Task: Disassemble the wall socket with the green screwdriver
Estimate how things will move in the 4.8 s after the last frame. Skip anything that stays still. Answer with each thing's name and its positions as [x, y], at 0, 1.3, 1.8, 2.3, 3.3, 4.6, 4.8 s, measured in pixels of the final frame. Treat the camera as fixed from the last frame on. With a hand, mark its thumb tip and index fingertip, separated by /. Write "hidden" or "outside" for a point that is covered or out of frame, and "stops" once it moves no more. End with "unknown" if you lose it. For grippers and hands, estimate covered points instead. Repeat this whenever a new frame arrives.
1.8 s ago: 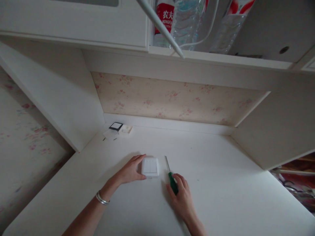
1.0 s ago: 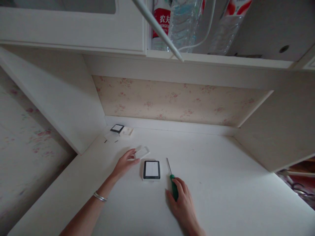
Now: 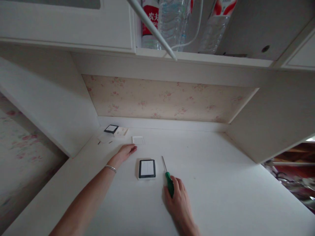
green-handled screwdriver: [168, 178] [168, 161] [168, 162] [169, 163] [165, 161] [171, 174] [175, 168]
right hand: [168, 187]/[170, 176] [177, 149]/[176, 154] [173, 151]/[172, 156] [176, 154]/[177, 160] [159, 159]/[160, 162] [166, 181]/[169, 180] [179, 169]/[181, 170]

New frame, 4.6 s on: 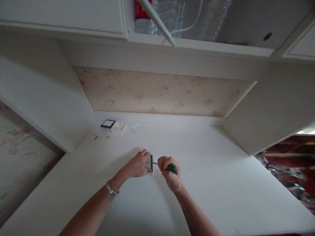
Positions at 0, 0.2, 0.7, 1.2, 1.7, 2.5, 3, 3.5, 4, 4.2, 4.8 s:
green-handled screwdriver: [167, 167] [171, 161] [171, 165] [169, 162] [166, 166] [159, 159] [160, 159] [164, 161] [171, 170] [173, 172] [170, 161]
white rocker plate: [149, 163] [148, 163] [148, 163] [146, 156] [128, 141] stops
white rocker plate: [140, 164] [140, 164] [140, 164] [140, 164] [140, 164] [139, 164] [138, 163] [136, 157] [132, 144] [130, 141] [129, 142]
left hand: [151, 172]/[152, 159] [151, 172]/[152, 157] [150, 173]/[152, 157] [149, 163]/[149, 151] [131, 145]/[129, 136] [141, 173]/[143, 157] [140, 171]/[143, 158] [138, 163]/[139, 153] [136, 150]/[137, 142] [135, 145]/[135, 139] [139, 159]/[139, 149]
right hand: [162, 173]/[165, 172] [176, 162]/[177, 163] [183, 162]/[182, 165] [179, 158]/[177, 158] [177, 165]/[173, 163] [164, 153]/[163, 154] [169, 153]/[167, 155] [175, 156]/[172, 158] [183, 167]/[182, 168] [185, 170]/[183, 171] [180, 154]/[182, 154]

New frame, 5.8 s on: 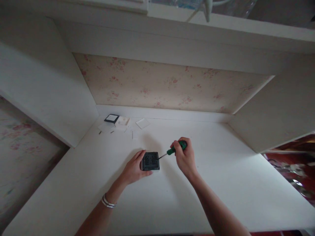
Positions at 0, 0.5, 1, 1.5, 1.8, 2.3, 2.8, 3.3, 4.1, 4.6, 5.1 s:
green-handled screwdriver: [171, 151] [164, 152] [162, 148] [163, 145] [162, 145] [162, 139] [160, 137] [159, 136] [159, 134] [160, 137] [161, 137]
wall socket body with black face: [151, 161] [150, 162] [151, 160] [152, 157] [152, 157] [152, 149] stops
left hand: [150, 172]/[146, 150] [150, 172]/[146, 151] [150, 170]/[146, 151] [150, 169]/[146, 149] [152, 167]/[148, 149] [152, 159]/[148, 143] stops
right hand: [175, 142]/[177, 142] [162, 153]/[161, 149] [161, 143]/[163, 139] [159, 144]/[163, 139] [158, 139]/[162, 137] [164, 140]/[162, 134] [157, 134]/[159, 132] [155, 131]/[158, 130] [158, 138]/[158, 131] [156, 135]/[161, 131] [157, 134]/[161, 131]

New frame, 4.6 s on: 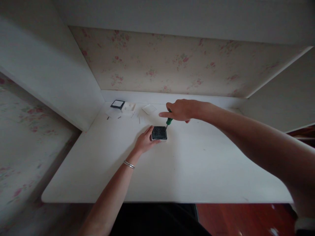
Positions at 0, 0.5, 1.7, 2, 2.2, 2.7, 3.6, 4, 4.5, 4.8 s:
right hand: [165, 119]/[170, 114] [166, 117]/[169, 115] [167, 121]/[164, 116] [168, 119]/[163, 118] [164, 118]/[162, 113] [165, 115]/[166, 113] [165, 120]/[161, 115] [164, 118]/[165, 115] stops

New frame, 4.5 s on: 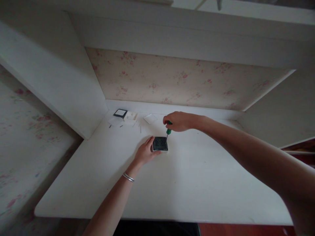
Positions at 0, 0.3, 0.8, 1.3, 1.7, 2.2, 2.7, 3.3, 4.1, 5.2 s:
green-handled screwdriver: [169, 130] [168, 131] [169, 131] [169, 131] [161, 132] [159, 132] stops
right hand: [167, 127]/[165, 126] [165, 127]/[166, 125] [168, 129]/[165, 125] [170, 127]/[168, 127] [162, 127]/[162, 128] [159, 128]/[159, 129] [153, 125]/[159, 123] [156, 133]/[153, 128] [153, 127]/[157, 126] [156, 132]/[154, 127]

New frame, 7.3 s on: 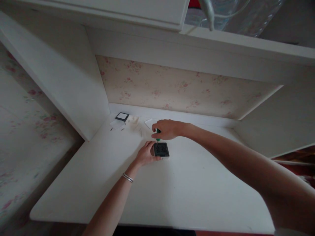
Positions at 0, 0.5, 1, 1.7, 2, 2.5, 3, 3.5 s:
green-handled screwdriver: [158, 138] [159, 137] [158, 138] [159, 138] [172, 133] [191, 151] [176, 160] [173, 161]
right hand: [157, 136]/[154, 133] [157, 136]/[154, 133] [155, 135]/[156, 134] [160, 136]/[157, 135] [176, 131]/[174, 131] [196, 154]/[194, 150] [179, 171]/[174, 164] [176, 166]/[174, 161]

